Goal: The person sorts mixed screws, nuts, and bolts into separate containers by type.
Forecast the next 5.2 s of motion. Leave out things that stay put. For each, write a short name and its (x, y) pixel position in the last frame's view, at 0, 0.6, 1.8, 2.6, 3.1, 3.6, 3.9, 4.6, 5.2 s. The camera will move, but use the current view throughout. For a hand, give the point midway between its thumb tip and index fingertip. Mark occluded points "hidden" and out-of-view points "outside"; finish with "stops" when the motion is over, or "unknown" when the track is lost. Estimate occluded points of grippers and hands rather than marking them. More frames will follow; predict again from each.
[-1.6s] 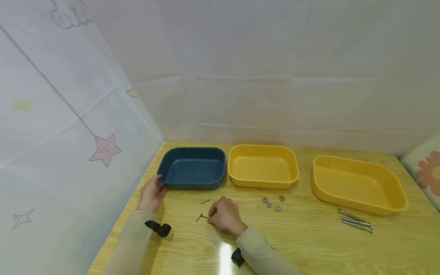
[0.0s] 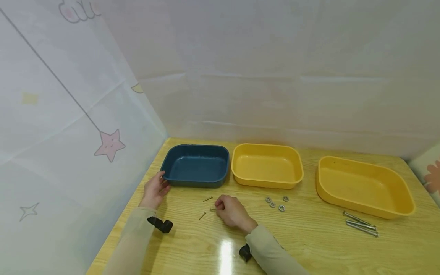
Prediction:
small brass screw: (214, 210) (216, 205) (220, 184) (216, 178) (214, 179) (215, 180) (217, 180) (209, 177) (209, 177)
right hand: (211, 209) (213, 206) (216, 187) (212, 179) (211, 180) (211, 180) (211, 180) (214, 177) (211, 174)

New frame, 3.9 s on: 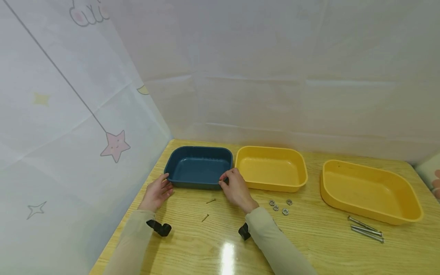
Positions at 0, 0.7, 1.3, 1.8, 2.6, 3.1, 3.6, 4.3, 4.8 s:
right hand: (214, 182) (217, 179) (215, 176) (205, 190) (199, 217) (200, 219) (203, 218) (206, 218) (207, 220)

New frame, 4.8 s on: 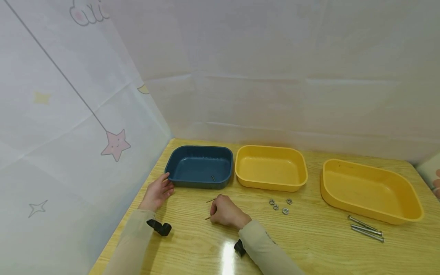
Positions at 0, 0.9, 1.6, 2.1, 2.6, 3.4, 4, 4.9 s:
small brass screw: (208, 218) (209, 216) (209, 213) (211, 205) (215, 192) (221, 176) stops
right hand: (207, 219) (208, 218) (207, 214) (209, 207) (212, 194) (218, 178) stops

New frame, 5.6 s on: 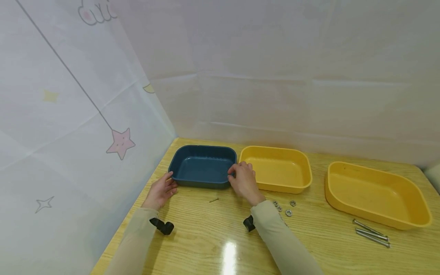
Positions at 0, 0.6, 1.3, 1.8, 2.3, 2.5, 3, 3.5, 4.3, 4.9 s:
small brass screw: (228, 175) (213, 162) stops
right hand: (223, 176) (222, 171) (218, 186) (213, 197) (211, 198) (211, 199) (211, 201) (213, 204) stops

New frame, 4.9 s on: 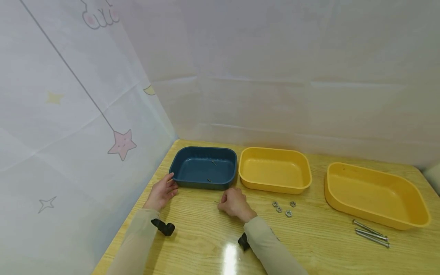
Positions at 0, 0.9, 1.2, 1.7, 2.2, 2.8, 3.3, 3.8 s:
small brass screw: (218, 203) (219, 202) (219, 201) (221, 196) (222, 187) (225, 175) stops
right hand: (216, 206) (217, 204) (218, 203) (218, 199) (220, 191) (223, 180) stops

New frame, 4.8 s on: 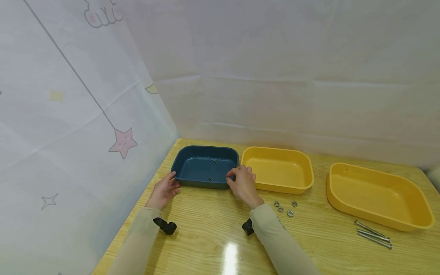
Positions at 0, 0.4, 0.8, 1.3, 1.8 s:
small brass screw: (226, 176) (217, 165) stops
right hand: (221, 178) (221, 178) (221, 178) (225, 177) (234, 174)

